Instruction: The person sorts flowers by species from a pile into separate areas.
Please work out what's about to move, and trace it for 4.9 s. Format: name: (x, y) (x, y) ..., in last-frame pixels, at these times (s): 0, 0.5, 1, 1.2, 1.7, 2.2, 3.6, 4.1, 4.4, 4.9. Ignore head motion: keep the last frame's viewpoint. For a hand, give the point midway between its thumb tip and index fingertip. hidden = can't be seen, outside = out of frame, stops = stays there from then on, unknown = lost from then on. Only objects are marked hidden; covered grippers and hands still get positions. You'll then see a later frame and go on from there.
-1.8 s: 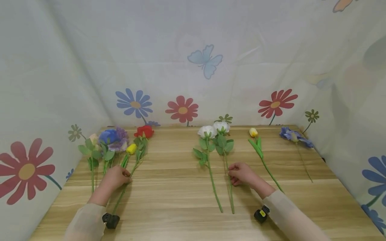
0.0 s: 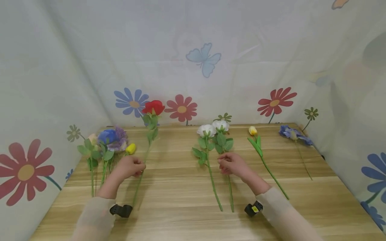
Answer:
red rose: (151, 129) (164, 123) (175, 118) (178, 118) (181, 116) (195, 118) (215, 134) (218, 137) stops
yellow tulip: (131, 149) (131, 149) (131, 149) (131, 149) (131, 149) (131, 149) (131, 149) (124, 167) (125, 168) (131, 164)
left hand: (139, 167) (158, 161) (172, 156) (176, 155) (180, 154) (170, 156) (120, 167) (117, 172) (116, 175) (123, 170)
right hand: (213, 159) (199, 162) (185, 166) (180, 166) (181, 167) (192, 168) (217, 175) stops

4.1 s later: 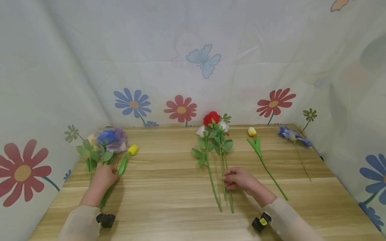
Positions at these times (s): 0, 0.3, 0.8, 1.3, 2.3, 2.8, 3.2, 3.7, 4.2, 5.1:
yellow tulip: (124, 165) (124, 166) (129, 164) (137, 153) (165, 142) (173, 141) (175, 140) (176, 139) (199, 135) (255, 132)
left hand: (116, 172) (115, 176) (122, 171) (131, 161) (160, 149) (169, 148) (171, 147) (173, 146) (164, 149) (115, 161)
right hand: (219, 176) (219, 176) (219, 177) (214, 173) (190, 170) (180, 173) (178, 175) (180, 174) (201, 167) (255, 158)

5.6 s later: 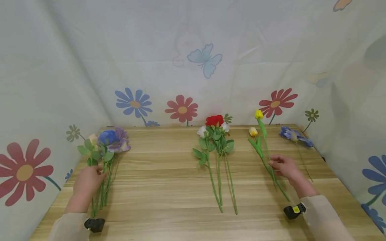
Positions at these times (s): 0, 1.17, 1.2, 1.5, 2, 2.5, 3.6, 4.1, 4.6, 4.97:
yellow tulip: (265, 137) (264, 146) stops
blue rose: (107, 151) (106, 148) (106, 148) (107, 146) (108, 141) (114, 135) (157, 124) (173, 124) (182, 124) (186, 128)
left hand: (103, 169) (103, 172) (103, 172) (103, 169) (103, 165) (110, 159) (156, 147) (172, 148) (181, 149) (184, 153)
right hand: (265, 160) (265, 165) (265, 165) (265, 166) (266, 164) (258, 155) (203, 160) (185, 163) (180, 166) (184, 168)

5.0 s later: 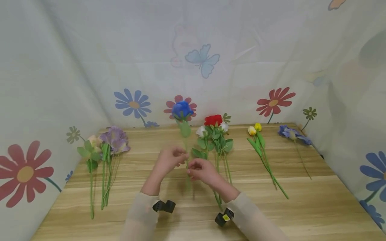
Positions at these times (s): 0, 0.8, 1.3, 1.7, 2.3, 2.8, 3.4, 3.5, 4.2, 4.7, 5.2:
blue rose: (185, 128) (206, 146) (208, 149) (207, 149) (206, 149) (206, 149) (208, 149) (207, 150) (196, 155) stops
light purple flower with loose petals: (122, 145) (122, 145) (122, 145) (122, 145) (124, 143) (126, 134) (141, 130) (144, 129) (169, 120) (180, 119) (186, 117)
left hand: (183, 153) (132, 161) (113, 165) (113, 170) (113, 171) (119, 164) (133, 162) (136, 161) (165, 155) (177, 155) (185, 153)
right hand: (184, 168) (208, 179) (210, 182) (210, 184) (211, 185) (211, 184) (211, 183) (211, 181) (197, 169) (188, 167) (185, 168)

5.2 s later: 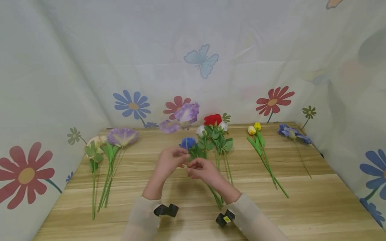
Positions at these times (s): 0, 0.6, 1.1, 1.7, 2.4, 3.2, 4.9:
light purple flower with loose petals: (185, 117) (186, 118) (202, 119) (250, 109) (286, 112) (294, 122) hidden
purple flower with yellowish center: (122, 139) (122, 139) (122, 139) (122, 139) (122, 139) (123, 136) (122, 118)
left hand: (185, 153) (187, 155) (171, 160) (128, 161) (109, 167) (110, 174) (119, 163)
right hand: (184, 167) (189, 167) (210, 165) (254, 153) (284, 150) (292, 157) unknown

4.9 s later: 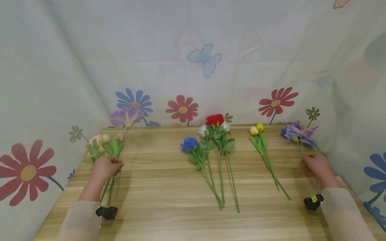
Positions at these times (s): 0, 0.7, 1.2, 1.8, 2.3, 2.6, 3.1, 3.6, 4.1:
purple flower with yellowish center: (127, 119) (139, 110) (149, 105) (168, 102) (183, 101) (186, 101) (186, 101) (224, 94) (268, 93)
left hand: (121, 162) (135, 157) (148, 153) (169, 151) (184, 150) (187, 150) (189, 152) (160, 157) (124, 161)

